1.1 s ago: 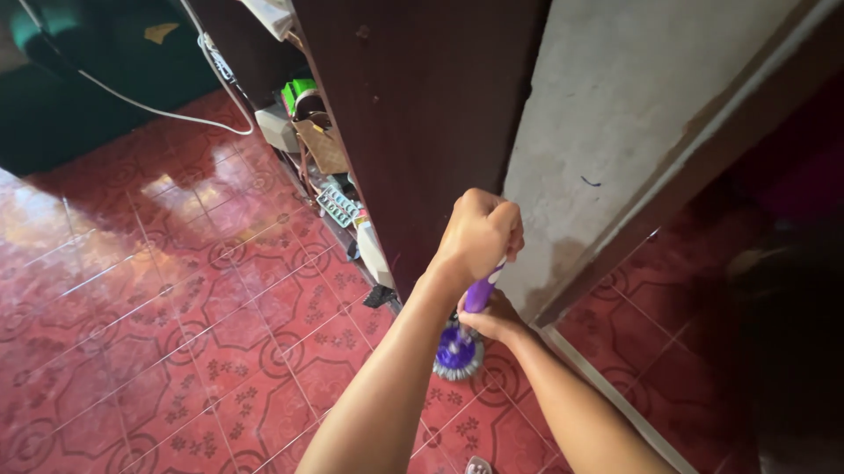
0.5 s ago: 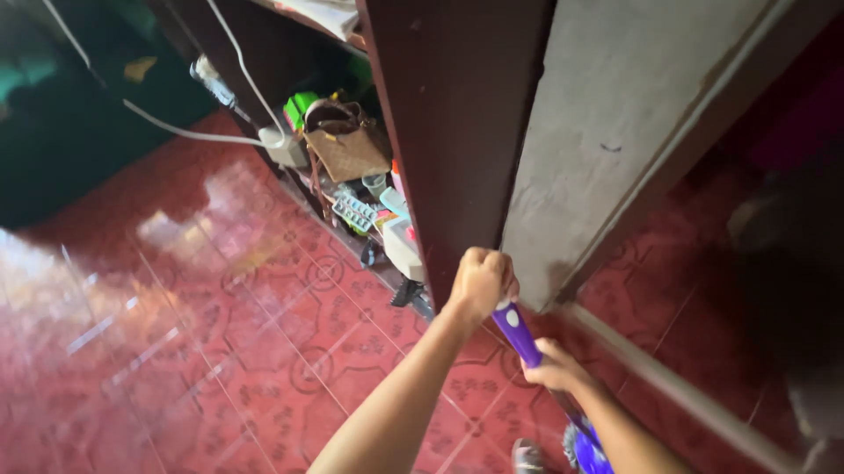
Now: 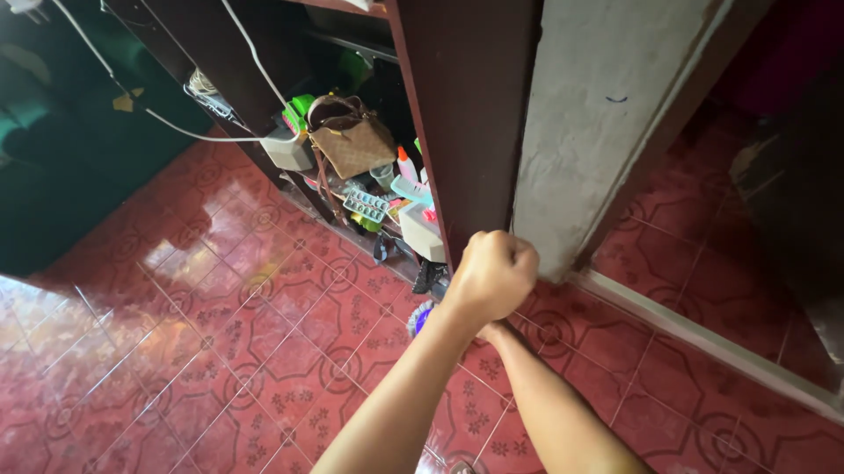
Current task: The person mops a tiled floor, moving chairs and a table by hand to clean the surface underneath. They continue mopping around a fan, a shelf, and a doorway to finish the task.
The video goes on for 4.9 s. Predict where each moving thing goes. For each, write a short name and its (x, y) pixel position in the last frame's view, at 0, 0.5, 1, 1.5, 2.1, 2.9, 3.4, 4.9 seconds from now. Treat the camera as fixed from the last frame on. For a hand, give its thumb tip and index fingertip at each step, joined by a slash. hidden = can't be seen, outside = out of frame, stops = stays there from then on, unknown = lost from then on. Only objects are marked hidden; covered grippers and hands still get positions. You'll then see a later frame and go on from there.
purple spin mop: (425, 317) (564, 371) (518, 329) (543, 352) (524, 378) (416, 344) (453, 423) (379, 409)
left hand: (517, 246)/(513, 263) (562, 255)/(565, 282) (512, 215)/(515, 243) (576, 264)/(581, 293) (485, 293)/(488, 312) (404, 251)/(411, 285) (400, 329)/(408, 353) (338, 306)/(354, 332)
right hand: (468, 280)/(457, 268) (551, 385)/(550, 379) (500, 336)/(504, 337) (523, 351)/(522, 348) (522, 380)/(527, 379) (423, 344)/(427, 343) (460, 422)/(466, 420) (390, 402)/(394, 400)

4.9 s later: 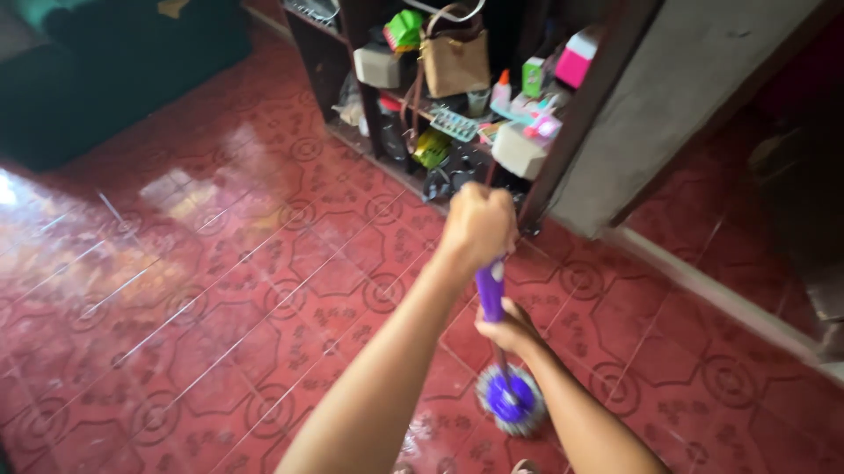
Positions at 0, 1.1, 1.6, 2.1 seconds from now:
purple spin mop: (493, 316) (492, 388) (398, 332) (523, 457)
left hand: (500, 193)/(509, 224) (469, 273)/(467, 298) (416, 229)/(425, 265) (491, 353)/(490, 377)
right hand: (478, 323)/(481, 322) (484, 388)/(491, 386) (387, 332)/(387, 317) (517, 466)/(521, 463)

